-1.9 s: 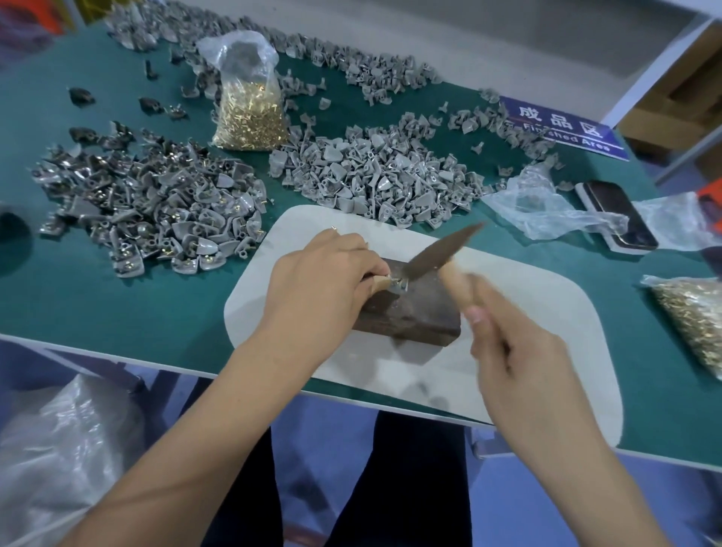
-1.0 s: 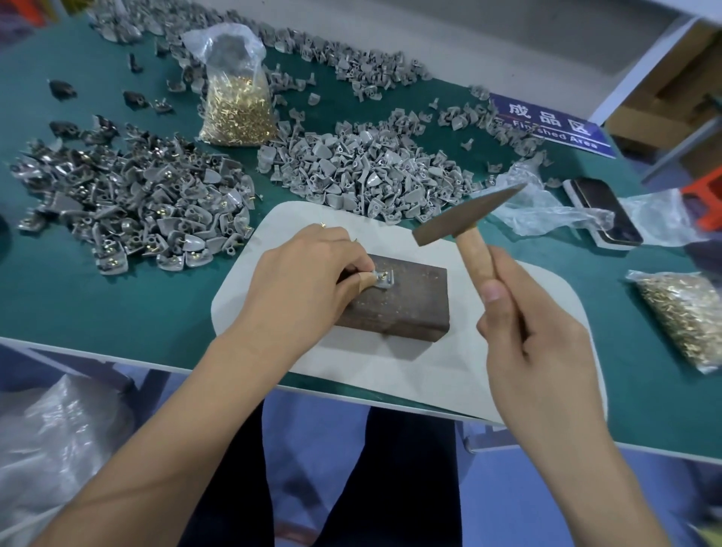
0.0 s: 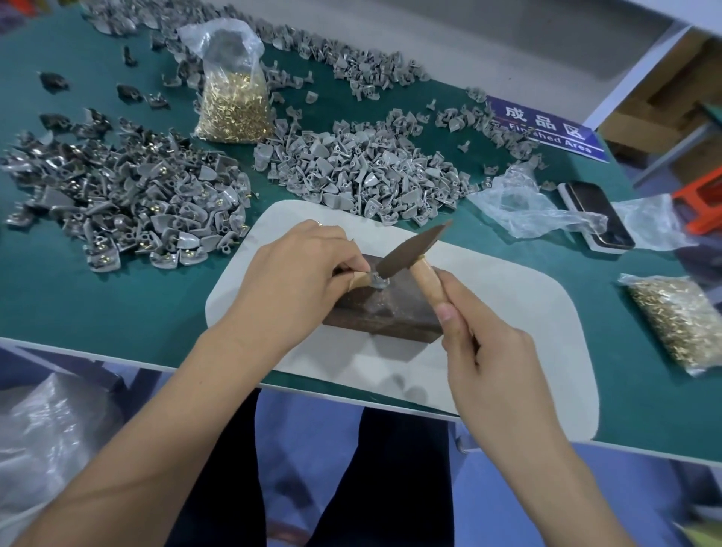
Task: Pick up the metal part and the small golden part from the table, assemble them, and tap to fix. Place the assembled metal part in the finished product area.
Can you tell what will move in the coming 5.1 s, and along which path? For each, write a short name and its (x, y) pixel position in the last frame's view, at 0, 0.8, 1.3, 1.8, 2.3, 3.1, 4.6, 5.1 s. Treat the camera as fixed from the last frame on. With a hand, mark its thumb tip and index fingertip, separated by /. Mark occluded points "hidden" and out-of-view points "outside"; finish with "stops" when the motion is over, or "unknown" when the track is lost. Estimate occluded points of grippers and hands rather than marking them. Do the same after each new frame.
wooden-handled hammer: (422, 267) (434, 262) (425, 256) (486, 268) (483, 258) stops
left hand: (367, 275)/(365, 272) (372, 274)/(367, 272) (370, 276)/(363, 273) (358, 271)/(358, 271) (202, 197)/(191, 201) (301, 189)/(305, 187) (340, 192)/(326, 200) (381, 152)/(386, 175)
right hand: (447, 309)/(428, 270) (454, 312)/(437, 268) (449, 303)/(431, 263) (510, 308)/(491, 255) (362, 210)/(358, 209) (318, 226)/(326, 231) (378, 193)/(366, 187) (379, 179)/(379, 157)

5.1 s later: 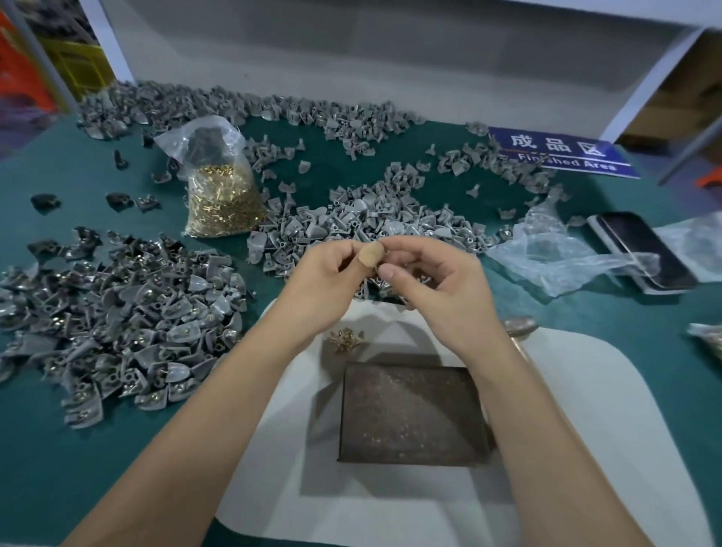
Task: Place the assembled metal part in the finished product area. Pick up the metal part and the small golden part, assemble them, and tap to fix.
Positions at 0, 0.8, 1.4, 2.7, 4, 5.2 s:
small grey metal part: hidden (340, 280) (372, 262) (382, 262) (386, 275) (386, 272)
left hand: (382, 240)/(390, 265) (345, 286)/(346, 269) (374, 265)/(379, 256) (386, 276)/(376, 268) (380, 275)/(382, 263) (379, 274)/(383, 265)
right hand: (384, 269)/(380, 245) (399, 268)/(390, 250) (403, 260)/(394, 248) (400, 265)/(398, 263) (396, 279)/(393, 277) (398, 279)/(391, 280)

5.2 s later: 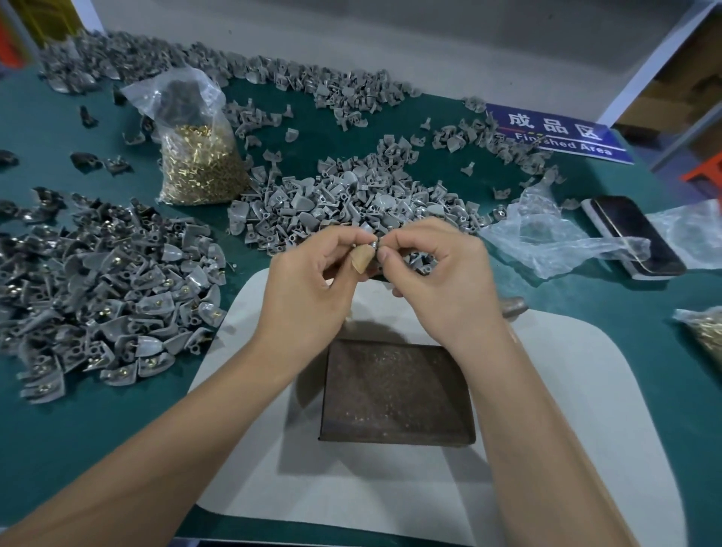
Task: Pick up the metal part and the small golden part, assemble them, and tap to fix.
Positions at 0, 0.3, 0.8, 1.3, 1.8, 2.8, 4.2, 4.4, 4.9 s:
wooden-handled hammer: (511, 318) (511, 318) (509, 323) (507, 327) (473, 370) (461, 357) (443, 372) (474, 344) (490, 329)
small grey metal part: (375, 247) (374, 241) (399, 267) (395, 360) (396, 366) (391, 365) (382, 368) stops
small golden rivet: (377, 244) (376, 238) (399, 265) (393, 358) (396, 365) (389, 364) hidden (383, 367) (382, 369)
left hand: (367, 249)/(371, 239) (367, 246)/(372, 235) (390, 276)/(391, 267) (385, 357)/(383, 348) (387, 362)/(385, 358) (380, 361)/(379, 357) (378, 357)/(375, 351) stops
right hand: (387, 255)/(379, 255) (385, 251)/(378, 251) (413, 264)/(409, 257) (523, 345)/(526, 343) (505, 382)/(462, 390) (491, 387)/(449, 383) (478, 393)/(441, 375) (494, 375)/(455, 367) (511, 364)/(466, 352)

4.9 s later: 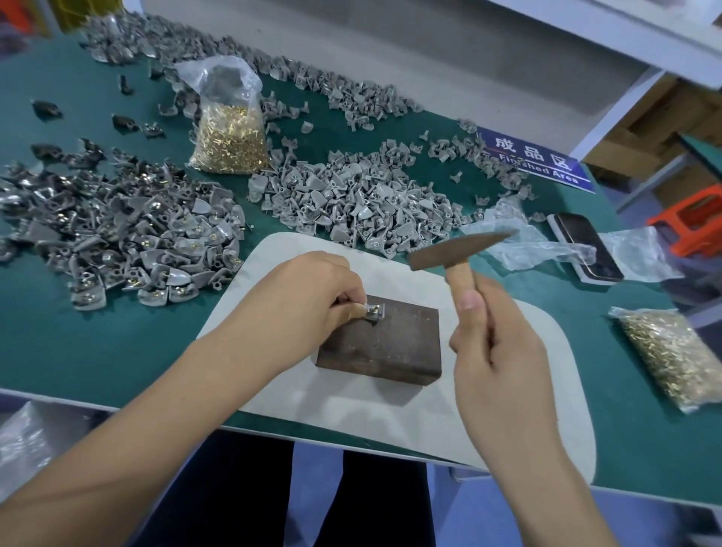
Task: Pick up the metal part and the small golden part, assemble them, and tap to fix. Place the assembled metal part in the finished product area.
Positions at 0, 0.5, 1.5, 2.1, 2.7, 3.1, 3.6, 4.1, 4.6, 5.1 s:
wooden-handled hammer: (458, 273) (440, 280) (450, 279) (476, 302) (480, 297) stops
small grey metal part: (375, 311) (373, 311) (373, 311) (389, 279) (288, 265) hidden hidden hidden hidden hidden
left hand: (367, 302)/(366, 300) (365, 304)/(365, 303) (366, 304)/(366, 304) (372, 281)/(376, 283) (278, 269)/(280, 267) (183, 238)/(175, 238) (194, 216)/(196, 214) (295, 246)/(300, 248) (354, 233)/(353, 216) (359, 231)/(368, 226)
right hand: (470, 293)/(439, 290) (451, 298)/(424, 299) (462, 298)/(436, 295) (496, 339)/(476, 305) (299, 260)/(291, 248) (254, 241)/(239, 244) (348, 231)/(338, 237) (359, 276)/(347, 270) (356, 278)/(348, 277) (356, 273)/(352, 271)

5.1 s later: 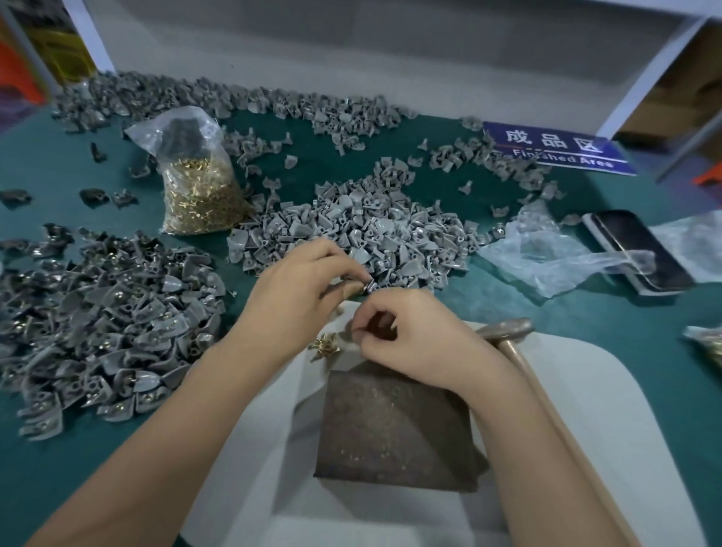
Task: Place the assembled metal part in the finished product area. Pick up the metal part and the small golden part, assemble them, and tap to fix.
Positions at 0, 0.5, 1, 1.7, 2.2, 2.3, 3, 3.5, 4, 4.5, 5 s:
wooden-handled hammer: (511, 351) (511, 351) (511, 351) (511, 351) (511, 351) (511, 351) (511, 351) (511, 351) (508, 353) (462, 409) (443, 399)
small grey metal part: (370, 286) (367, 252) (381, 269) (378, 278) (377, 270) (375, 270) (381, 275) (387, 290) (394, 402) (389, 406) (389, 408)
small golden rivet: hidden hidden (398, 253) (380, 273) (379, 266) (376, 265) (382, 272) (388, 286) (391, 401) (388, 404) (388, 406)
left hand: (355, 284)/(365, 277) (354, 258)/(370, 230) (369, 270)/(378, 254) (373, 283)/(378, 270) (370, 269)/(368, 262) (368, 270)/(369, 263) (373, 278)/(377, 268) (379, 297)/(384, 284) (385, 397)/(389, 394) (375, 405)/(376, 397) (377, 401)/(378, 397)
right hand: (356, 337)/(352, 337) (381, 279)/(377, 262) (405, 251)/(400, 245) (387, 276)/(384, 273) (386, 270)/(382, 268) (384, 271)/(382, 268) (389, 280)/(385, 282) (395, 299)/(390, 299) (508, 372)/(524, 363) (490, 408)/(489, 458) (455, 411)/(452, 433)

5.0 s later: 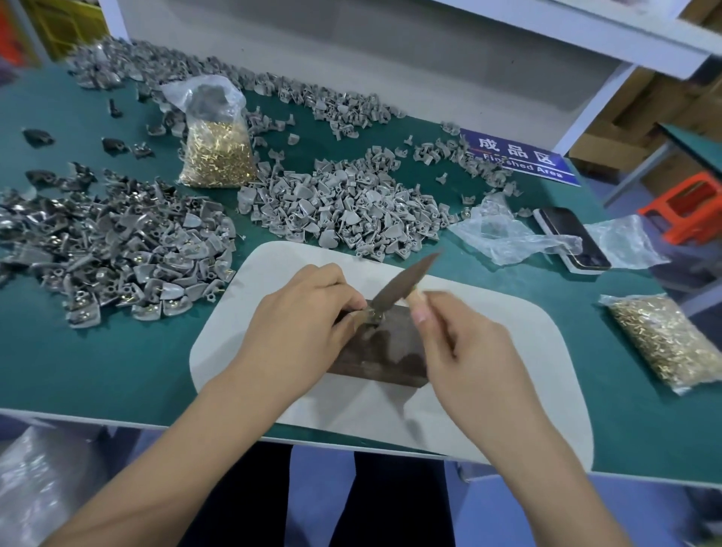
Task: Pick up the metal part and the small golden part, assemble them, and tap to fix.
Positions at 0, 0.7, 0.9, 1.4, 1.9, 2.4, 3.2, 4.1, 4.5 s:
wooden-handled hammer: (415, 298) (438, 287) (413, 301) (406, 300) (448, 277) (442, 280) (448, 278) (412, 303) (422, 295)
right hand: (423, 302)/(420, 322) (443, 298)/(433, 311) (420, 312)/(412, 314) (414, 317)/(409, 309) (449, 290)/(438, 293) (446, 296)/(432, 286) (452, 294)/(439, 290) (419, 318)/(412, 299) (433, 304)/(428, 285)

